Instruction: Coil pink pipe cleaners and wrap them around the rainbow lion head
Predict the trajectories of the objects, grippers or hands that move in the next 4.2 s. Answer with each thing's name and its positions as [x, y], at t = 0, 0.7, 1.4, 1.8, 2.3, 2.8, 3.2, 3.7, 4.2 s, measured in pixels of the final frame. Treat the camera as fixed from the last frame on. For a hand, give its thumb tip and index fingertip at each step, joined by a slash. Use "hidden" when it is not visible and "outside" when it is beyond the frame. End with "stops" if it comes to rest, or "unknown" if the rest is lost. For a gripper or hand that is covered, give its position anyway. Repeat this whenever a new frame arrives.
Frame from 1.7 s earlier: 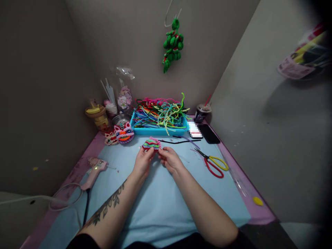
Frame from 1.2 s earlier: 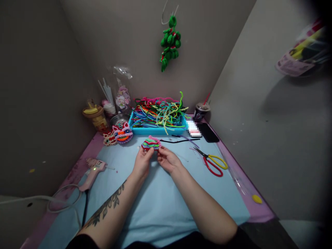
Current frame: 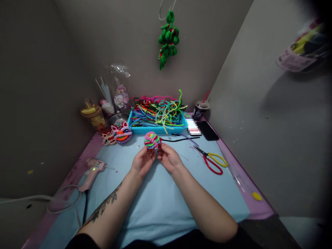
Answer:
rainbow pipe cleaner lion head: [152, 140] [155, 141] [156, 145] stops
left hand: [148, 145]/[149, 145] [151, 148]/[152, 145] [155, 150]/[154, 145] [157, 151]/[152, 144] [157, 151]/[153, 144] [156, 150]/[154, 141] [157, 152]/[155, 144] stops
right hand: [160, 145]/[161, 146] [162, 144]/[163, 146] [159, 147]/[162, 139] stops

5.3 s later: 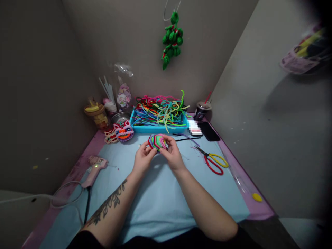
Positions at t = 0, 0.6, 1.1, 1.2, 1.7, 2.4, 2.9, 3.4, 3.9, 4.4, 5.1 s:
left hand: [157, 149]/[154, 141] [158, 149]/[154, 141] [159, 151]/[154, 142] [158, 150]/[156, 144] [156, 149]/[157, 147] [152, 145]/[155, 144] [150, 144]/[151, 142] [158, 150]/[158, 146] [152, 146]/[153, 143] [156, 150]/[153, 142] [156, 150]/[152, 140]
right hand: [160, 149]/[163, 138] [160, 149]/[163, 138] [160, 150]/[164, 138] [162, 149]/[165, 137] [160, 148]/[163, 138] [165, 143]/[164, 137] [161, 145]/[161, 146] [166, 144]/[166, 139] [162, 146]/[164, 140] stops

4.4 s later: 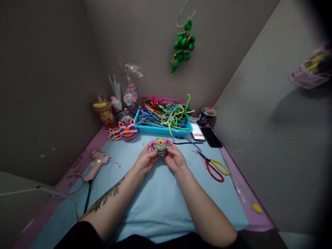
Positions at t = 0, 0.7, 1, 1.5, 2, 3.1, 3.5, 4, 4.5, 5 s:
rainbow pipe cleaner lion head: [160, 147] [161, 145] [161, 145] [161, 145] [160, 145] [160, 147] [160, 148] [158, 149] [152, 151] [151, 150]
left hand: [160, 150]/[157, 143] [159, 151]/[155, 141] [159, 150]/[156, 141] [158, 149]/[155, 140] [157, 150]/[150, 140] [156, 147]/[155, 141] [151, 143]/[155, 141] [150, 143]/[153, 143] [146, 144]/[147, 142] [152, 164]/[151, 142]
right hand: [167, 147]/[167, 140] [166, 146]/[167, 140] [165, 147]/[167, 141] [164, 147]/[167, 140] [163, 148]/[167, 140] [165, 148]/[167, 141] [166, 148]/[165, 141] [166, 145]/[164, 143] [160, 153]/[161, 143] [166, 154]/[163, 145]

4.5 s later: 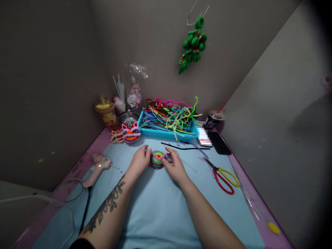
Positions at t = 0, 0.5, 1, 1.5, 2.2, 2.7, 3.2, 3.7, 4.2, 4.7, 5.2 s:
rainbow pipe cleaner lion head: [158, 159] [157, 158] [156, 158] [158, 155] [157, 156] [153, 149] stops
left hand: [150, 148]/[150, 146] [156, 170]/[155, 146] [154, 162]/[157, 147] [161, 166]/[157, 142] [157, 163]/[158, 145] [160, 163]/[160, 146] [157, 160]/[160, 144] [165, 165]/[168, 157] [165, 167]/[167, 164] [166, 166]/[168, 163] [165, 164]/[168, 161]
right hand: [164, 159]/[165, 148] [171, 159]/[167, 150] [167, 160]/[160, 154] [200, 156]/[198, 153] [190, 151]/[190, 146] [160, 128]/[155, 129] [152, 123]/[148, 122] [167, 124]/[161, 120] [155, 137]/[148, 135] [156, 128]/[149, 124] [178, 140]/[178, 141]

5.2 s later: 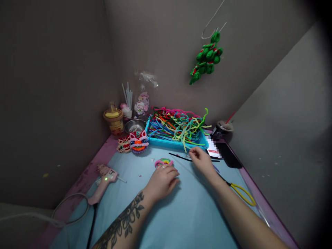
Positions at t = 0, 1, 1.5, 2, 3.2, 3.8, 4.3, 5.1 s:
left hand: [178, 181]/[181, 177] [172, 171]/[177, 167] [172, 172]/[176, 169] [173, 172]/[176, 169] [173, 174]/[177, 172] [173, 175]/[177, 172] [174, 175]/[177, 172] [192, 218]/[180, 210]
right hand: [190, 153]/[189, 153] [162, 126]/[159, 119] [167, 125]/[163, 120] unknown

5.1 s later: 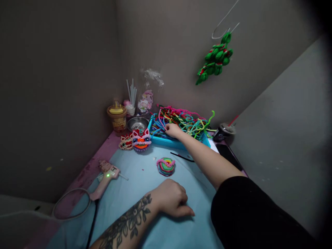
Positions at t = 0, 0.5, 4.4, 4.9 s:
hot pink pipe cleaner: [183, 111] [183, 111] hidden [182, 93]
left hand: [195, 217]/[183, 208] [191, 202]/[182, 198] [186, 190]/[179, 190] [146, 152]/[147, 147]

